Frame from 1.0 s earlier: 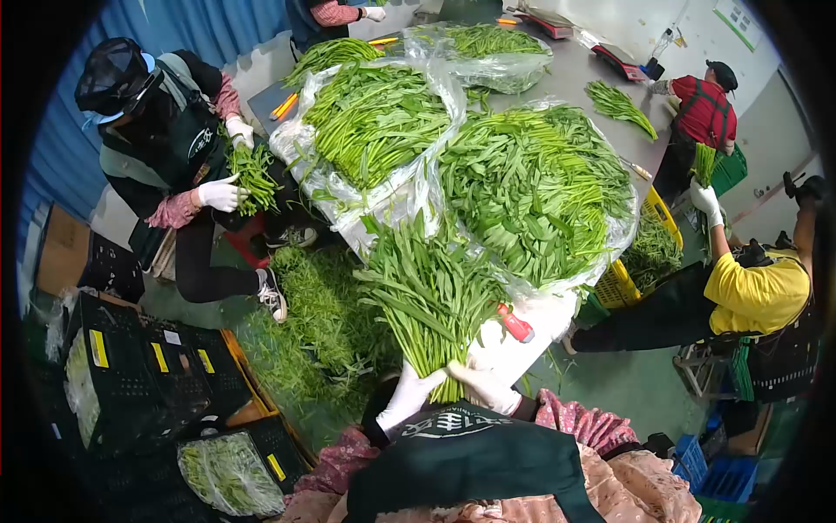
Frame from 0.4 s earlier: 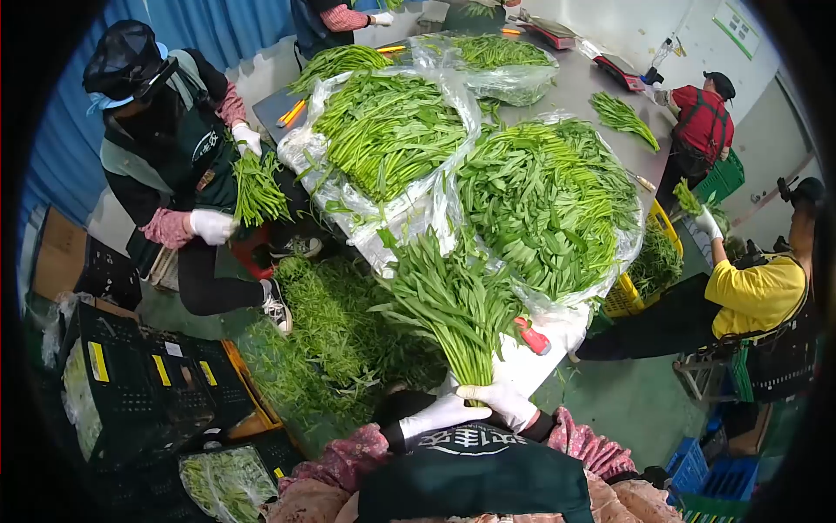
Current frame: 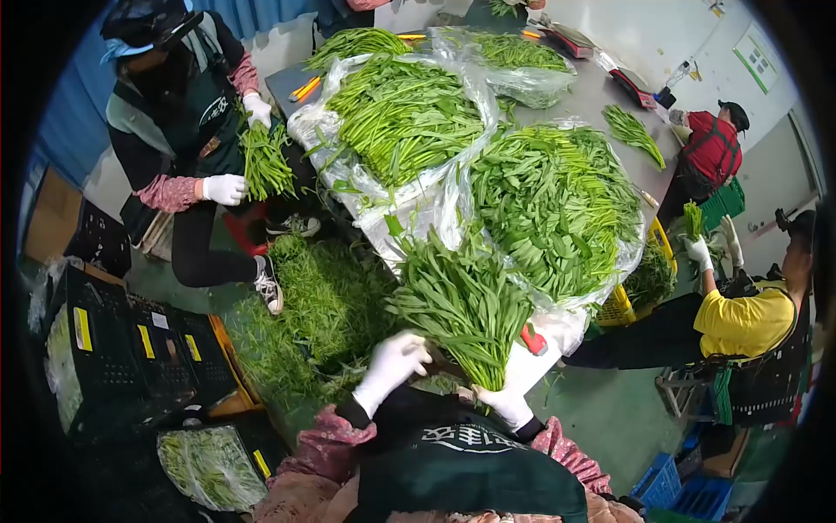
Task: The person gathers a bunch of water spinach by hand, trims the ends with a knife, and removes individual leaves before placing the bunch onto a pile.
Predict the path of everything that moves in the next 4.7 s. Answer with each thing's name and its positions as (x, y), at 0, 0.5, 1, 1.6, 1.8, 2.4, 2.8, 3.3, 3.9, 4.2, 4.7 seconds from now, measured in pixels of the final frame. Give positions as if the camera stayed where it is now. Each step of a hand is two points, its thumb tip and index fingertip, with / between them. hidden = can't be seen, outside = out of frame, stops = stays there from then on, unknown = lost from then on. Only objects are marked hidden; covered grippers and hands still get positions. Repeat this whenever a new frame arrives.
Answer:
bunch of water spinach: (464, 310) (473, 309) (469, 310) (465, 309) (463, 311) (466, 310) (466, 311) (432, 333) (417, 324) (412, 327) (435, 332)
left hand: (424, 352)/(426, 346) (407, 312)/(411, 298) (406, 264)/(403, 268) (389, 265)/(388, 264) (344, 255)/(340, 252) (412, 253)/(414, 247) (320, 224)/(313, 209) (377, 327)/(413, 316) (358, 286)/(385, 279) (345, 267)/(373, 257) (368, 251)/(393, 240)
right hand: (472, 390)/(481, 359) (482, 392)/(488, 363) (485, 390)/(488, 371) (484, 390)/(491, 361) (485, 390)/(492, 361) (483, 390)/(490, 363) (483, 391)/(491, 363) (462, 419)/(470, 377) (467, 405)/(475, 374) (464, 407)/(472, 374) (479, 413)/(492, 387)

